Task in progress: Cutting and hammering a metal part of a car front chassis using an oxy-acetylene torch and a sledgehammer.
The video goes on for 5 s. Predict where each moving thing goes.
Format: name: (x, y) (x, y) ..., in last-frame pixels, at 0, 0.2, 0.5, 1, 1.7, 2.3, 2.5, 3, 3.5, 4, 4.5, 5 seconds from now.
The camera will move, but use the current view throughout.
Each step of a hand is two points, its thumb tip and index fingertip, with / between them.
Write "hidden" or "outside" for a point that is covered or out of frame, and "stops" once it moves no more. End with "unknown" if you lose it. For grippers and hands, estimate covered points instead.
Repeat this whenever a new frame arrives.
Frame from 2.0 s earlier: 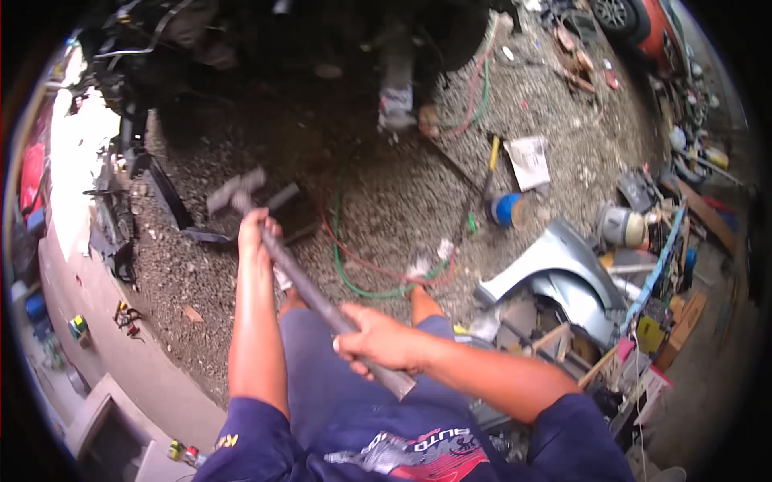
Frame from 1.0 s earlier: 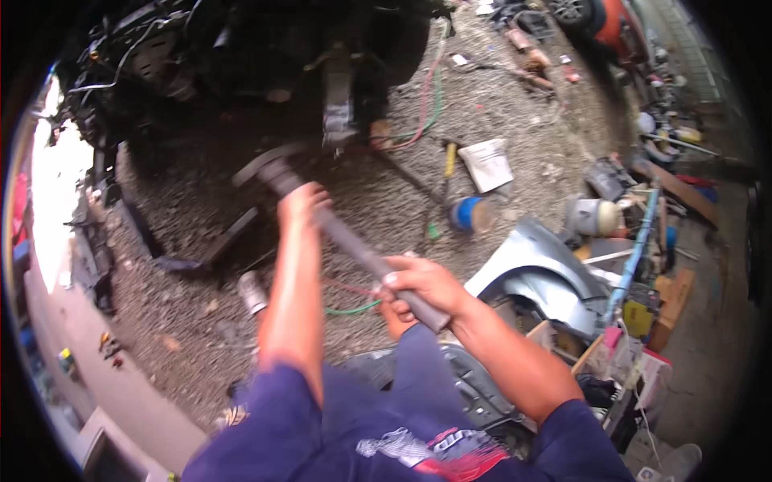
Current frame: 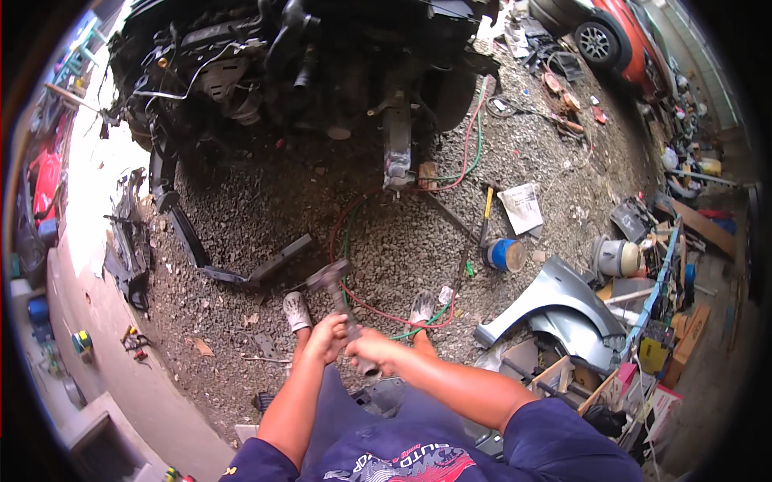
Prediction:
long-handled sledgehammer: (343, 308) (408, 272) (437, 269) (453, 285) (460, 295) (456, 286) (449, 284) (423, 292) (407, 301) (388, 297) (383, 298) (377, 302)
left hand: (338, 318)/(343, 316) (351, 334)/(351, 324) (325, 374)/(323, 367) (334, 375)/(325, 362) (390, 360)/(379, 345) (366, 341)/(357, 330) (358, 337)/(349, 329) (358, 323)/(349, 319) (375, 265)/(379, 277) (361, 255)/(360, 259) (360, 257)/(359, 261) (356, 259)/(353, 263)
right hand: (340, 349)/(340, 346) (397, 300)/(397, 301) (434, 286)/(435, 288) (439, 310)/(438, 311) (453, 317)/(453, 315) (450, 303)/(449, 305) (447, 306)/(448, 307) (427, 313)/(430, 313) (431, 328)/(436, 311) (420, 334)/(422, 310) (421, 342)/(421, 319) (404, 343)/(406, 324)

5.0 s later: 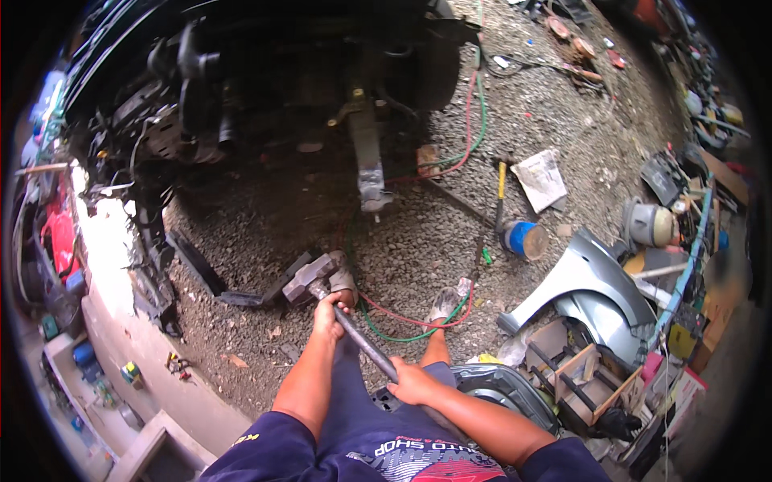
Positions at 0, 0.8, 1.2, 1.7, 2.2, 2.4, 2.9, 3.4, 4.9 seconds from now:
long-handled sledgehammer: (362, 340) (353, 332) (393, 300) (381, 301) (411, 282) (398, 287) (385, 308) (384, 308) (390, 305)
oxy-acetylene torch with red and green hoses: (478, 259) (478, 259) (478, 259) (478, 259) (478, 259) (478, 259) (471, 246) (488, 253) (422, 250)
small green lighter: (486, 257) (486, 257) (486, 257) (486, 257) (486, 260) (439, 280) hidden hidden hidden
left hand: (338, 292)/(337, 297) (353, 292)/(353, 294) (411, 295)/(411, 298) (393, 313)/(386, 299) (433, 298)/(427, 278) (443, 276)/(435, 270) (394, 341)/(378, 331) (392, 326)/(381, 318) (362, 355)/(350, 343)
right hand: (389, 384)/(392, 361) (396, 379)/(398, 355) (396, 309)/(399, 310) (469, 279)/(473, 277) (478, 265)/(481, 260) (438, 286)/(438, 280) (467, 267)/(484, 262) (487, 266)/(478, 271) (429, 306)/(435, 292)

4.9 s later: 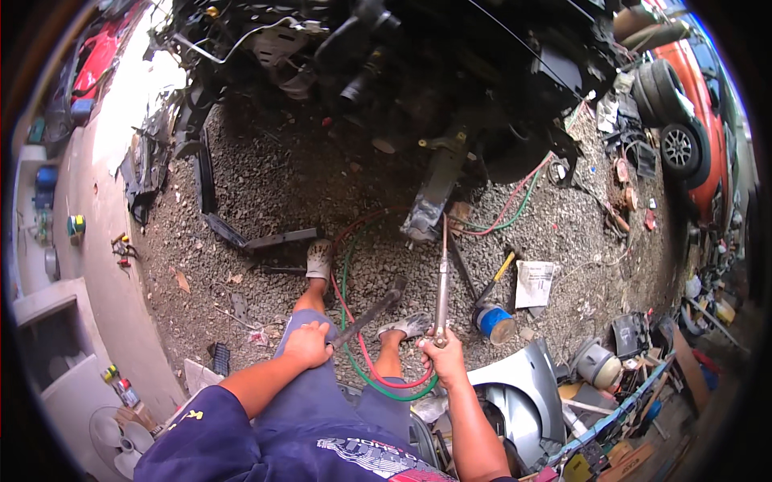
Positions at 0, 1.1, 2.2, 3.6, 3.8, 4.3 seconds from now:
oxy-acetylene torch with red and green hoses: (442, 295) (449, 319) (451, 291) (458, 295) (457, 296) (458, 302)
left hand: (331, 351)/(323, 334) (465, 202)/(486, 177) (559, 74)/(568, 40) stops
right hand: (420, 342)/(429, 333) (413, 355)/(414, 350) (414, 336)/(414, 332) (429, 344)/(424, 332) (428, 351)/(427, 344) (429, 360)/(431, 355)

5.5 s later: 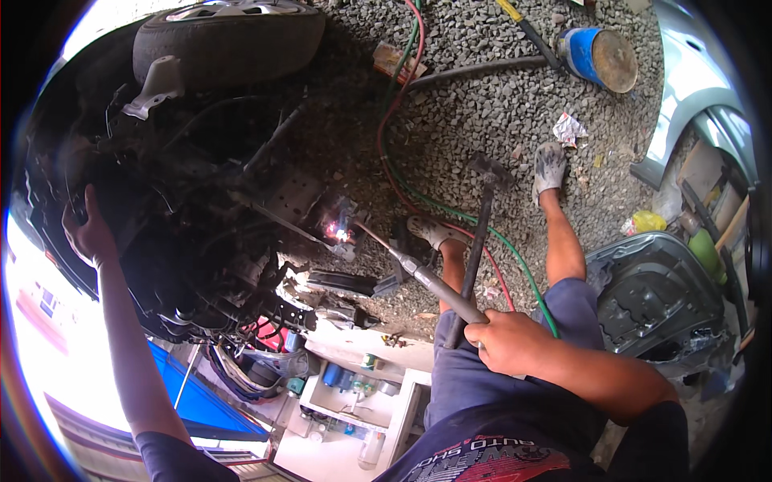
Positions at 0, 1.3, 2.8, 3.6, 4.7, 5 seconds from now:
oxy-acetylene torch with red and green hoses: (432, 282) (417, 262) (407, 260) (410, 258) (409, 276) (415, 280)
left hand: (91, 184)/(70, 202) (94, 186)/(70, 194) (94, 188)/(74, 186) (90, 193)/(77, 179) (101, 186)/(74, 186) (86, 200)/(80, 180)
right hand: (482, 351)/(479, 343) (467, 332)/(458, 323) (455, 325)/(447, 317) (458, 321)/(451, 313) (469, 345)/(457, 332) (476, 349)/(467, 340)

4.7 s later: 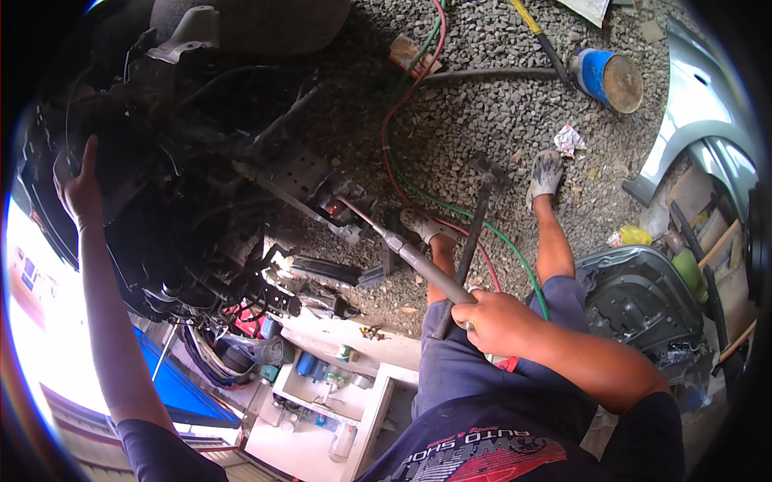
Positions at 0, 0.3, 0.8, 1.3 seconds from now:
oxy-acetylene torch with red and green hoses: (417, 261) (424, 265) (423, 250) (424, 245)
left hand: (104, 141)/(76, 139) (86, 155)/(82, 132) (81, 170)/(90, 134) (79, 168)/(94, 134)
right hand: (472, 333)/(461, 320) (478, 337)/(470, 327) (468, 316)/(453, 305) (469, 310)/(458, 301)

